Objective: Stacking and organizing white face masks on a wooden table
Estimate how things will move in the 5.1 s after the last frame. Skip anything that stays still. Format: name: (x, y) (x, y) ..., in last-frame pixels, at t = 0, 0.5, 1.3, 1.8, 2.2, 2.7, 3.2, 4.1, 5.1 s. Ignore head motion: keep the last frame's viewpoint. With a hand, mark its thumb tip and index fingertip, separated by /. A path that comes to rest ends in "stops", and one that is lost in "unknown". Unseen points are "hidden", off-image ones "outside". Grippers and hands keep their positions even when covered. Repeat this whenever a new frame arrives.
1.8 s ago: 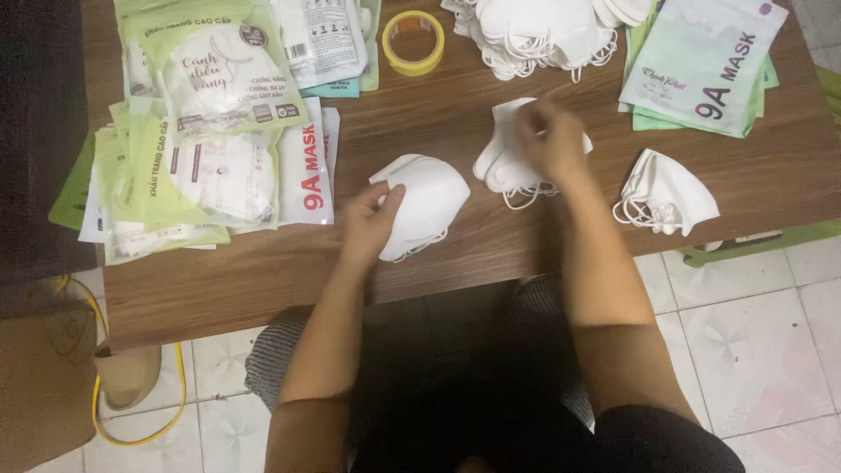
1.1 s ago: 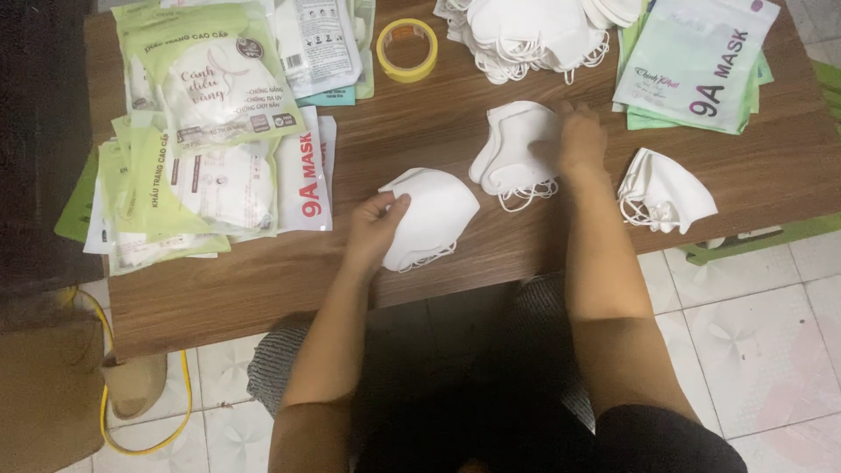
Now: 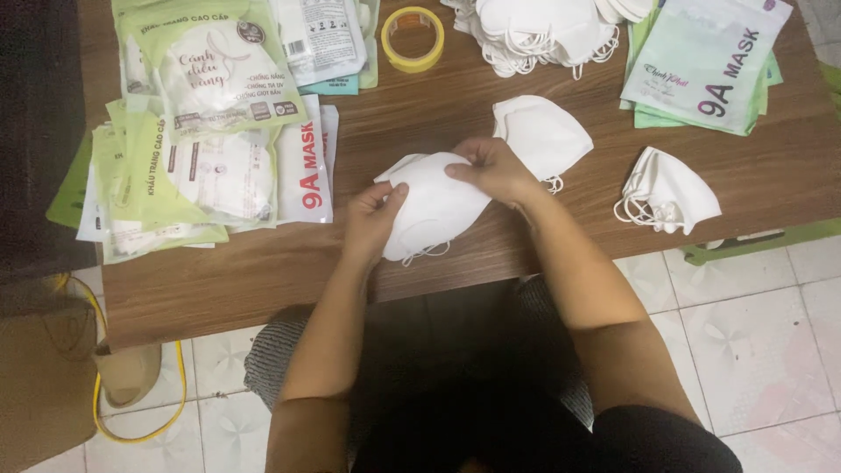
stack of white face masks: (418, 208) (430, 209) (436, 215) (434, 214) (434, 215) (435, 215) (434, 215) (435, 212) (320, 176)
white folded face mask: (544, 137) (544, 137) (544, 137) (544, 137) (544, 137) (544, 137) (543, 142) (472, 192) hidden
left hand: (401, 185)/(404, 184) (403, 188)/(406, 188) (415, 192)/(417, 192) (415, 192)/(417, 191) (415, 192)/(416, 192) (417, 193)/(419, 192) (415, 194)/(417, 194) (414, 186)/(418, 187) (279, 165)/(282, 150)
right hand: (444, 167)/(448, 162) (481, 146)/(479, 138) (539, 141)/(561, 110) (541, 142)/(559, 109) (537, 140)/(559, 117) (533, 141)/(559, 117) (548, 126)/(557, 117) (467, 155)/(470, 148) (429, 178)/(442, 156)

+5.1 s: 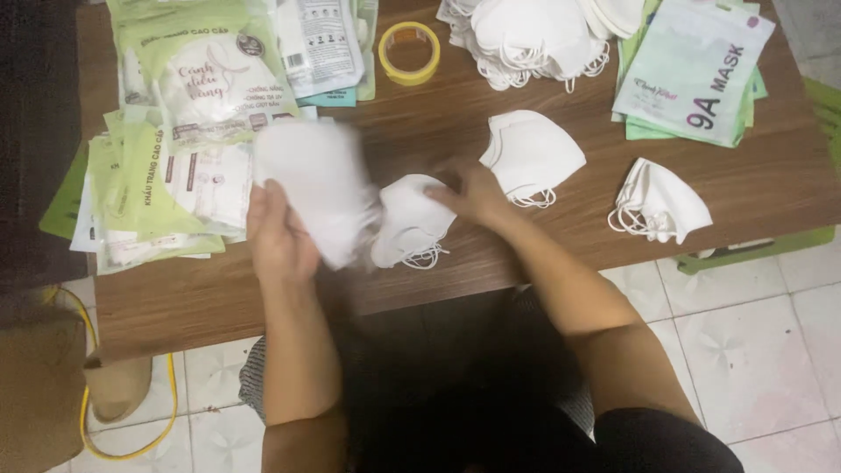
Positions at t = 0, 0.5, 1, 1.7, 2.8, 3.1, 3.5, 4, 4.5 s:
stack of white face masks: (315, 188) (310, 187) (362, 197) (421, 182) (399, 193) (416, 197) (419, 199) (427, 197) (419, 194)
small stack of white face masks: (413, 219) (407, 220) (503, 160) (527, 152) hidden hidden hidden hidden hidden
white folded face mask: hidden hidden hidden (529, 148) (452, 193) (429, 193) (423, 199) (428, 195) (421, 194)
left hand: (275, 178)/(278, 163) (283, 184)/(284, 182) (319, 186)/(321, 164) (396, 166)/(400, 163) (392, 174)/(397, 172) (400, 176)/(406, 172) (404, 181)/(408, 176) (411, 187)/(385, 138) (402, 190)/(407, 172)
right hand: (423, 188)/(436, 167) (410, 223)/(426, 183) (499, 163)/(519, 127) (541, 149)/(563, 107) (460, 154)/(465, 149) (450, 156)/(452, 154) (440, 165)/(443, 158) (438, 173)/(442, 168) (538, 133)/(571, 92)

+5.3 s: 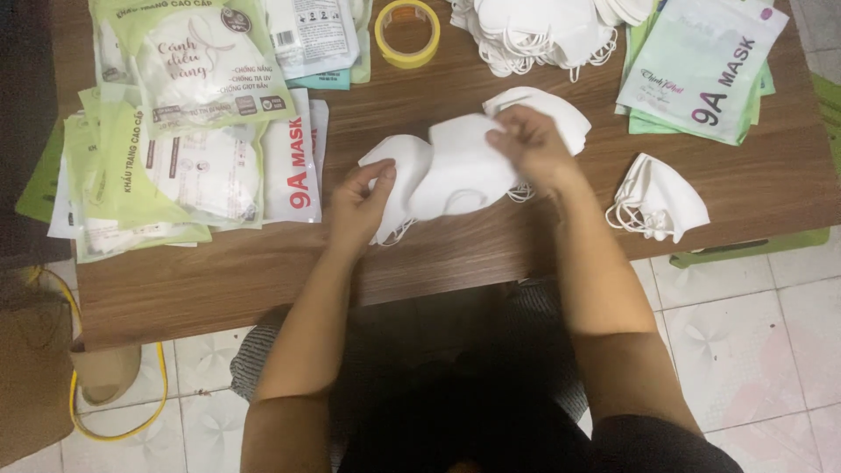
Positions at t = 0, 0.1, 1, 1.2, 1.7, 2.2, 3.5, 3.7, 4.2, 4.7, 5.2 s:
stack of white face masks: (397, 184) (401, 191) (413, 195) (413, 195) (401, 191) (412, 195) (415, 196) (416, 196) (414, 195) (415, 196) (402, 191)
white folded face mask: (465, 166) (438, 187) (416, 198) (416, 197) hidden hidden hidden hidden hidden hidden hidden
white folded face mask: hidden (533, 134) (533, 134) (523, 137) (498, 146) (431, 193) (419, 198) (420, 198) hidden hidden hidden
white folded face mask: hidden hidden hidden hidden hidden (530, 133) (530, 133) (519, 140) (522, 136) (522, 139) (487, 180)
right hand: (488, 137)/(490, 123) (454, 151)/(455, 144) (536, 138)/(556, 97) (549, 122)/(559, 105) (522, 112)/(529, 109) (446, 156)/(451, 150) (535, 135)/(554, 104) (537, 130)/(551, 104) (533, 124)/(551, 101) (540, 135)/(548, 116) (488, 145)/(493, 132)

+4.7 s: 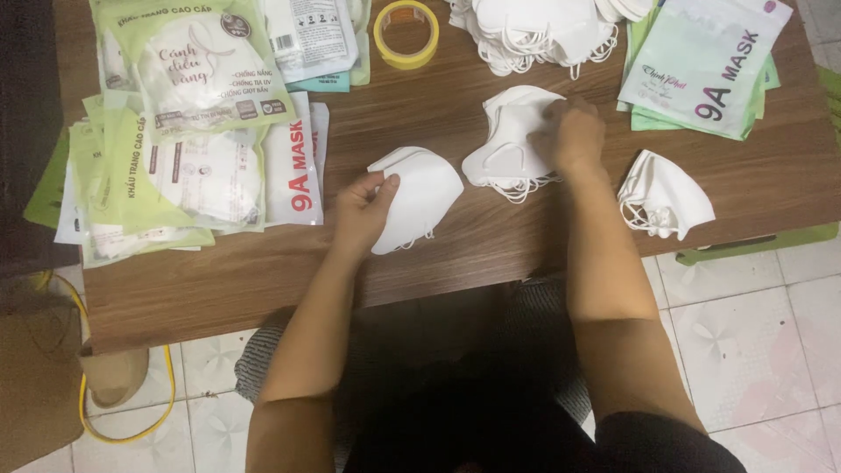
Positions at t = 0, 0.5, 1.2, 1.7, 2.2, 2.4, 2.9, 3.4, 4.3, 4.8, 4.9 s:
white folded face mask: (518, 139) (476, 183) (424, 204) (414, 200) hidden hidden hidden hidden hidden hidden hidden
white folded face mask: hidden hidden (532, 129) (532, 129) (532, 129) (518, 134) (522, 134) (499, 149) (420, 204) (410, 196) hidden
right hand: (539, 134)/(547, 115) (485, 146)/(491, 132) (431, 172)/(438, 162) (485, 136)/(487, 118) (533, 137)/(546, 105) (532, 139)/(549, 111) (530, 139)/(545, 118) (508, 136)/(518, 113) (424, 181)/(431, 161) (503, 128)/(509, 103) (525, 132)/(541, 100)

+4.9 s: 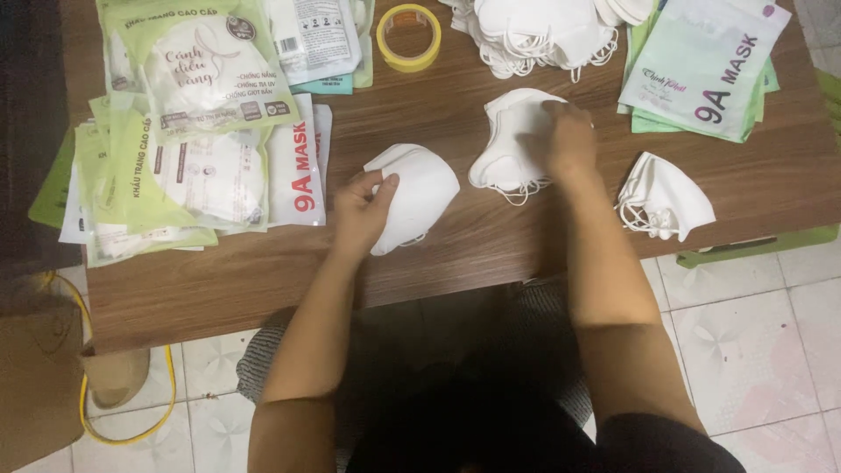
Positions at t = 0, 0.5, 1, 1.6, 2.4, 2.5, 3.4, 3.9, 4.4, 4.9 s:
white folded face mask: (518, 138) (522, 139) (522, 139) (464, 182) (424, 208) (425, 208) (421, 204) hidden hidden hidden
white folded face mask: hidden hidden hidden (542, 131) (542, 131) (542, 131) (519, 138) (500, 144) (427, 199) (421, 202)
right hand: (527, 136)/(542, 105) (533, 145)/(552, 107) (537, 137)/(545, 117) (474, 155)/(474, 150) (432, 182)/(436, 179) (434, 181)/(439, 177) (533, 140)/(544, 112) (521, 115)/(525, 111) (443, 167)/(445, 163) (480, 147)/(477, 138)

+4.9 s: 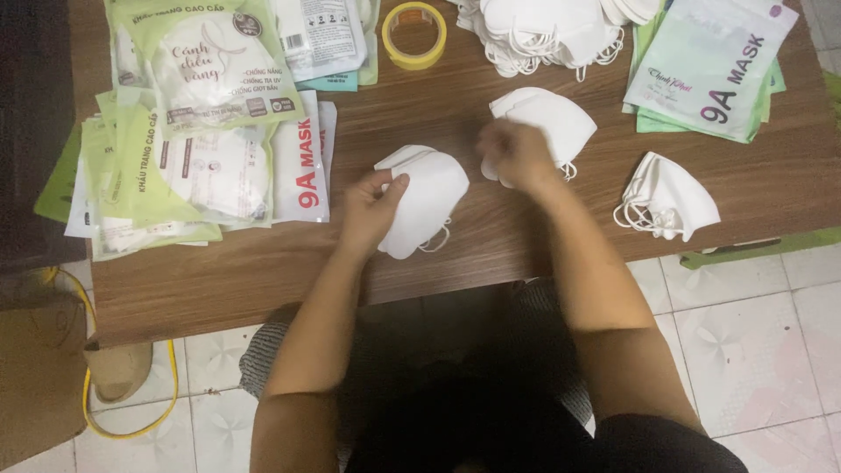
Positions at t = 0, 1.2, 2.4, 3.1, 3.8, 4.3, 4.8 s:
white folded face mask: (549, 126) (473, 168) (432, 188) (423, 190) hidden hidden hidden
white folded face mask: hidden hidden (542, 136) (542, 136) (535, 141) (500, 152) (427, 193)
left hand: (401, 177)/(402, 177) (404, 172)/(410, 172) (422, 184)/(392, 137) (403, 175)/(404, 164) (403, 173)/(405, 169) (403, 171)/(403, 165) (402, 171)/(408, 172)
right hand: (484, 147)/(481, 138) (491, 140)/(489, 135) (442, 165)/(450, 160) (536, 137)/(570, 95) (558, 127)/(570, 109) (521, 122)/(533, 110) (443, 159)/(453, 149)

